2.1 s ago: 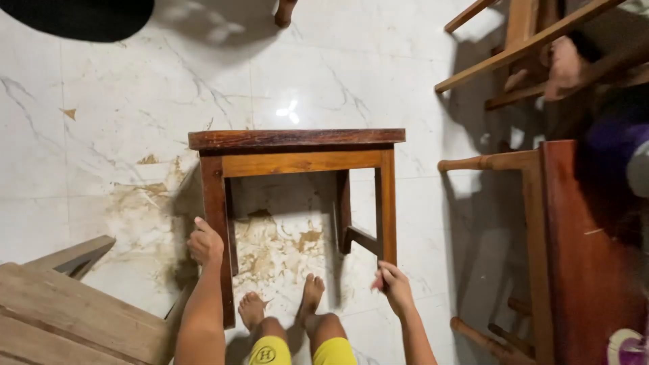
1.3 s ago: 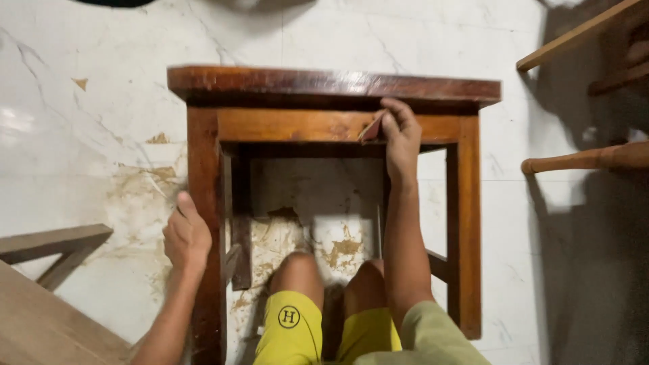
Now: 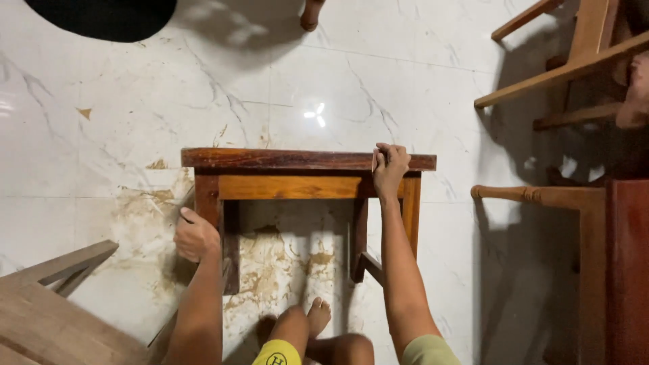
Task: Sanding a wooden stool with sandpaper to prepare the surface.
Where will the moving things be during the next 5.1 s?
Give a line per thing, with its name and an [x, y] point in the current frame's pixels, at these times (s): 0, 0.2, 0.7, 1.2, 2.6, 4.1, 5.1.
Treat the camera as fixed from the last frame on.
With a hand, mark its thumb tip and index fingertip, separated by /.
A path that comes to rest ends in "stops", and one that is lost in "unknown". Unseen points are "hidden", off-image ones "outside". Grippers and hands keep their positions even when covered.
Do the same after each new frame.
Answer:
varnished wooden stool: [306, 195] [308, 193] [299, 188] [282, 187] [281, 194] stops
folded piece of sandpaper: [382, 155] [384, 155] [380, 150] hidden hidden [364, 157] hidden
right hand: [379, 154]/[378, 147] [380, 155]/[378, 149] [375, 150]/[376, 143] [353, 153]/[373, 145] [345, 187]/[337, 192] [357, 160]/[361, 158] [335, 170]/[332, 163]

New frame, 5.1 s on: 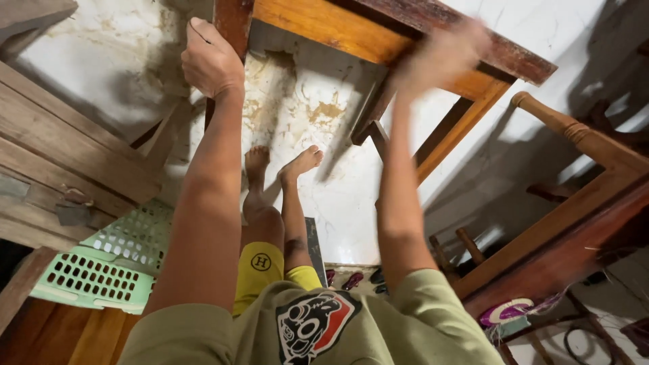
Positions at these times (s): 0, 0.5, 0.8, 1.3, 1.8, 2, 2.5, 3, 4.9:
varnished wooden stool: [350, 43] [355, 43] [354, 41] [351, 43] [359, 59] [323, 75] [329, 59] [328, 74] [347, 74]
pale slatted wooden folding chair: [61, 162] [61, 162] [61, 162] [61, 162] [61, 162] [61, 162] [96, 185] [94, 183] [153, 217]
left hand: [195, 26]/[214, 42] [200, 30]/[220, 51] [202, 27]/[215, 42] [203, 26]/[216, 37] [209, 24]/[216, 40] [184, 29]/[187, 29] [132, 155]/[119, 156] [166, 166]/[157, 151] [218, 216]/[210, 207]
right hand: [441, 39]/[445, 27] [498, 56]/[521, 49] [409, 28]/[417, 8] [455, 53]/[471, 36] outside outside [337, 1]/outside [333, 20]/outside [391, 18]/outside

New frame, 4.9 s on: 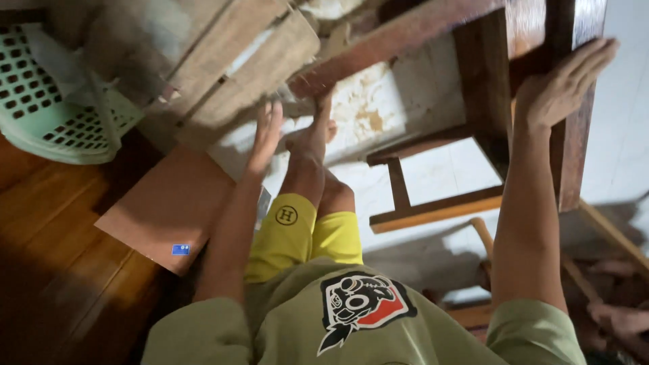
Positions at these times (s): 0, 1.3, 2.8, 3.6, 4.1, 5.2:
varnished wooden stool: [497, 101] [473, 88] [480, 125] [470, 91] [496, 60] [470, 46]
pale slatted wooden folding chair: [208, 61] outside stops
left hand: [273, 115]/[268, 102] [296, 66]/[298, 75] [361, 10]/outside outside outside outside
right hand: [565, 93]/[608, 41] [355, 214]/[360, 220] [389, 206]/[383, 201] [364, 179]/[353, 173] [355, 169]/[357, 178] [299, 157]/[296, 157]

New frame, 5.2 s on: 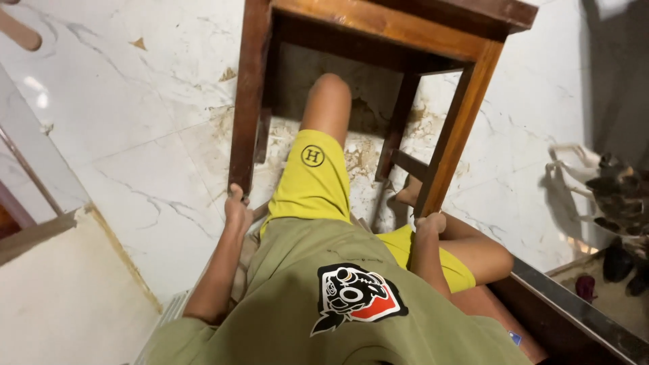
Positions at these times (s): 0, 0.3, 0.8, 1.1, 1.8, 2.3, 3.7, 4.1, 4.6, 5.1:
varnished wooden stool: [370, 56] [367, 45] outside outside outside [376, 2] outside outside stops
left hand: [234, 181]/[242, 192] [211, 165]/[200, 168] outside/[252, 4] outside outside outside outside outside outside outside
right hand: [439, 214]/[438, 214] [459, 209]/[460, 206] outside outside outside outside [477, 18]/[503, 4] [488, 7]/[494, 7] [484, 6]/outside [503, 13]/[497, 8]

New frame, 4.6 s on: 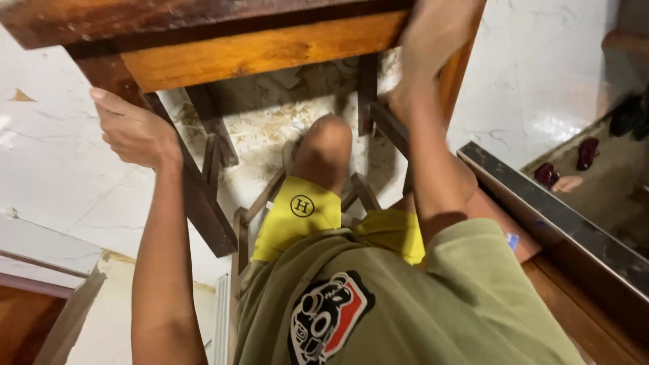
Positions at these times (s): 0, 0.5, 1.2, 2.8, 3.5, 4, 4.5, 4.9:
varnished wooden stool: [274, 66] [274, 65] [280, 61] [278, 62] [295, 64] [283, 68] [289, 64] [319, 68]
left hand: [97, 100]/[106, 93] [91, 101]/[101, 94] [97, 95]/[107, 91] [100, 99]/[107, 91] [100, 102]/[121, 104] [100, 104]/[130, 108] [97, 104]/[116, 102] [104, 105]/[127, 110]
right hand: [440, 2]/outside outside [430, 4]/[419, 9] unknown

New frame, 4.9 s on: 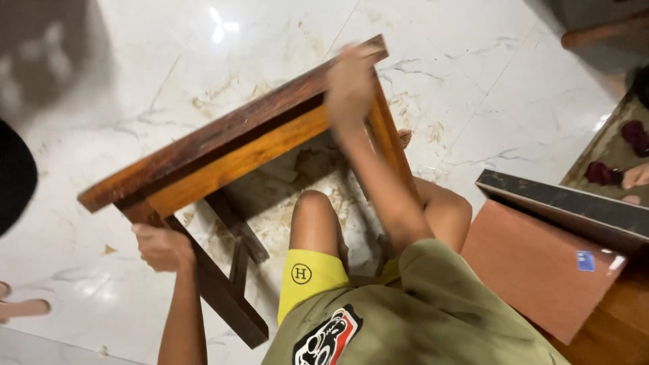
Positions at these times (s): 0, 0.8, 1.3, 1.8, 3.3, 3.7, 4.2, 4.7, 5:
varnished wooden stool: [259, 162] [268, 161] [273, 155] [257, 158] [238, 181] [244, 174] [243, 167] [239, 177] [244, 167]
folded piece of sandpaper: [360, 51] [327, 77] [246, 114] [158, 150] [125, 164] [121, 166] [77, 181] [93, 184] hidden
right hand: [345, 63]/[339, 52] [315, 83]/[317, 80] [243, 131]/[232, 118] [160, 181]/[144, 168] [141, 195]/[127, 193] [132, 203]/[116, 199] [108, 214]/[86, 211] [104, 214]/[89, 205] [126, 202]/[109, 187]

